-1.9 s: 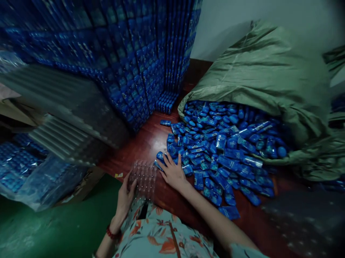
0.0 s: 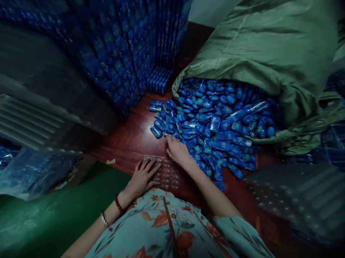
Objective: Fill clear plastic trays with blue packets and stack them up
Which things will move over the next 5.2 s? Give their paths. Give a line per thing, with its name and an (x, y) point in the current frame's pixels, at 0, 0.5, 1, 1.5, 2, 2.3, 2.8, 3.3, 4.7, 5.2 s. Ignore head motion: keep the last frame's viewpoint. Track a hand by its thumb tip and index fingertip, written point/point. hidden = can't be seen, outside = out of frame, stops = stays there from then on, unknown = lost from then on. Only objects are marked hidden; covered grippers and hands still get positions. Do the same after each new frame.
clear plastic tray: (162, 173) (162, 171) (162, 161) stops
blue packet: hidden (172, 145) (166, 146) (159, 148) (161, 157) (163, 157) (161, 146) stops
blue packet: hidden hidden hidden hidden hidden hidden hidden (182, 147) (168, 158) (168, 156)
blue packet: hidden hidden hidden hidden hidden hidden hidden (141, 144) (153, 159) (156, 155)
left hand: (159, 182)/(161, 164) (158, 181)/(161, 164) (175, 146)/(181, 144) (160, 151)/(162, 144) (154, 158)/(160, 156) (154, 160)/(163, 158) (160, 136)/(158, 126) (141, 145)/(144, 141) (152, 161)/(155, 157) (157, 158)/(162, 156)
right hand: (169, 147)/(166, 138) (176, 165)/(167, 158) (172, 164)/(168, 162) (174, 164)/(171, 160) (174, 162)/(170, 161) (172, 161)/(169, 160) (183, 151)/(179, 142) (184, 149)/(182, 141) (175, 160)/(168, 154) (169, 157)/(164, 153)

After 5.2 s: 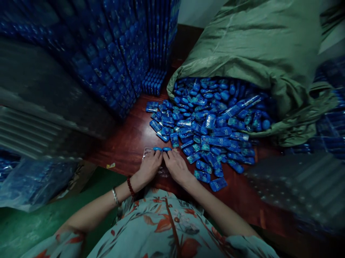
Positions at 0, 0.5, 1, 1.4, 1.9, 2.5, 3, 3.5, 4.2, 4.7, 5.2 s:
blue packet: (154, 155) (157, 149) stops
blue packet: hidden (176, 135) (186, 140) (173, 157) (165, 157) stops
blue packet: hidden (155, 132) (151, 131) (154, 154) stops
blue packet: hidden hidden hidden hidden hidden (161, 134) (171, 167) (164, 162) (162, 159) (165, 154) (165, 154)
blue packet: hidden hidden hidden hidden hidden (154, 123) (151, 133) (134, 152) (147, 152) (156, 152) (156, 152)
blue packet: hidden hidden hidden hidden hidden hidden hidden hidden hidden (201, 178) (193, 173)
blue packet: hidden hidden hidden hidden hidden hidden hidden hidden hidden (187, 179) (171, 174)
left hand: (156, 159)/(161, 157) (159, 135)/(158, 132) (149, 135)/(151, 132) (146, 160)/(150, 156) (155, 164)/(160, 163) (157, 124)/(154, 118) (156, 136)/(151, 132) (133, 154)/(130, 150) (155, 165)/(160, 162) (178, 190)/(186, 180) (167, 191)/(176, 184)
right hand: (168, 157)/(163, 153) (176, 139)/(175, 131) (184, 144)/(184, 141) (175, 166)/(173, 157) (167, 163)/(160, 158) (162, 137)/(165, 133) (175, 171)/(171, 165) (169, 165)/(162, 165) (167, 162)/(161, 161) (206, 172)/(201, 168) (197, 176)/(193, 169)

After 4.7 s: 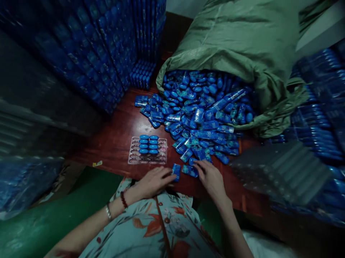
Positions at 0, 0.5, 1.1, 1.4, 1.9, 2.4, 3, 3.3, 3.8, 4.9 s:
blue packet: (190, 171) (182, 166) (151, 156) (154, 155) hidden hidden (155, 154) stops
blue packet: (176, 172) (161, 169) (138, 156) (144, 159) (146, 157) (147, 153) stops
left hand: (167, 183)/(175, 173) (156, 185)/(166, 178) (133, 160)/(139, 154) (137, 165)/(145, 158) (139, 162)/(148, 160) (141, 158)/(147, 151) (179, 155)/(185, 145) (175, 163)/(180, 154) (172, 161)/(186, 150) (144, 166)/(147, 163)
right hand: (194, 164)/(190, 160) (185, 168)/(182, 162) (154, 159)/(149, 157) (159, 156)/(154, 153) (156, 160)/(151, 158) (154, 160)/(151, 153) (181, 174)/(178, 165) (197, 173)/(194, 164) (189, 173)/(190, 165) unknown

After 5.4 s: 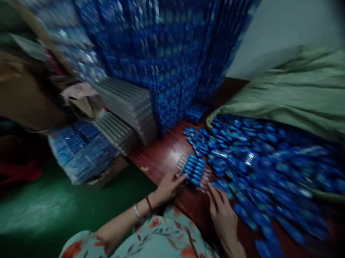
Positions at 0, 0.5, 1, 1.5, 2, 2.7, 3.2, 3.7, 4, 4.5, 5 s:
blue packet: hidden (221, 220) (221, 216) (224, 209) (223, 192) (216, 199) (213, 202) (216, 197) (215, 193) (227, 187) (226, 180)
blue packet: hidden hidden (204, 197) (173, 166) (178, 157) (175, 162) (174, 161) (173, 160) (175, 158) (172, 153) (174, 155)
left hand: (181, 187)/(187, 178) (221, 192)/(225, 185) (198, 198)/(205, 199) (172, 165)/(172, 161) (178, 157)/(177, 152) (175, 165)/(174, 158) (175, 166)/(174, 158) (175, 167)/(174, 153) (176, 164)/(177, 151) (168, 151)/(167, 149) (170, 158)/(173, 153)
right hand: (212, 197)/(210, 185) (228, 216)/(231, 209) (218, 218)/(227, 209) (222, 208)/(223, 203) (220, 194)/(219, 188) (212, 202)/(214, 189) (210, 208)/(211, 194) (223, 214)/(214, 195) (219, 203)/(206, 189) (229, 195)/(233, 185) (230, 178)/(235, 176)

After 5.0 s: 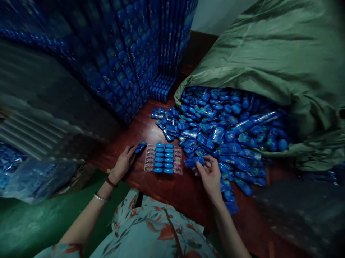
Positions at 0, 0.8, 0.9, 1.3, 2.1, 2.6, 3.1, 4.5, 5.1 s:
blue packet: (194, 163) (179, 148) (178, 148) (175, 151) stops
blue packet: (140, 148) (151, 145) (151, 145) (149, 148) (146, 148) stops
blue packet: hidden hidden hidden hidden (199, 144) (178, 158) (173, 155) stops
blue packet: hidden hidden hidden hidden (153, 125) (141, 156) hidden (144, 151) (144, 151)
blue packet: hidden hidden hidden hidden hidden hidden hidden (194, 140) (176, 162)
blue packet: hidden hidden hidden hidden hidden hidden hidden (125, 143) (144, 156)
left hand: (136, 153)/(140, 146) (145, 147)/(152, 145) (147, 148)/(153, 147) (149, 150)/(154, 144) (150, 126)/(151, 120) (137, 158)/(141, 153) (146, 155)/(151, 155) (125, 144)/(126, 139) (142, 161)/(149, 158)
right hand: (197, 162)/(202, 157) (185, 152)/(173, 145) (184, 152)/(173, 145) (177, 148)/(171, 144) (199, 150)/(198, 142) (181, 160)/(178, 154) (176, 157)/(171, 155) (192, 143)/(192, 142) (182, 165)/(179, 159)

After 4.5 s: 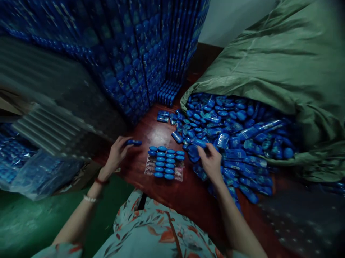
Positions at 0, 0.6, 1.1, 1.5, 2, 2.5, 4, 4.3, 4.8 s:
blue packet: (200, 143) (181, 164) (178, 164) (176, 162) stops
blue packet: (133, 143) (149, 157) (149, 155) stops
blue packet: hidden hidden (178, 137) (177, 135) (189, 148) (175, 168) (174, 165) stops
blue packet: hidden hidden (164, 118) (163, 117) (132, 143) (145, 159) stops
blue packet: hidden hidden hidden hidden hidden hidden (222, 186) (206, 182) (174, 172)
blue packet: hidden hidden hidden hidden hidden hidden hidden (184, 198) (137, 164)
left hand: (132, 144)/(133, 139) (147, 162)/(154, 159) (151, 156)/(157, 153) (161, 120)/(164, 116) (131, 145)/(131, 141) (137, 163)/(146, 158) (200, 174)/(202, 171) (179, 196)/(182, 196) (132, 167)/(134, 162)
right hand: (197, 147)/(197, 146) (187, 168)/(183, 162) (181, 168)/(172, 164) (182, 144)/(176, 138) (190, 152)/(189, 142) (182, 174)/(177, 167) (222, 190)/(224, 186) (209, 187)/(209, 181) (179, 177)/(172, 171)

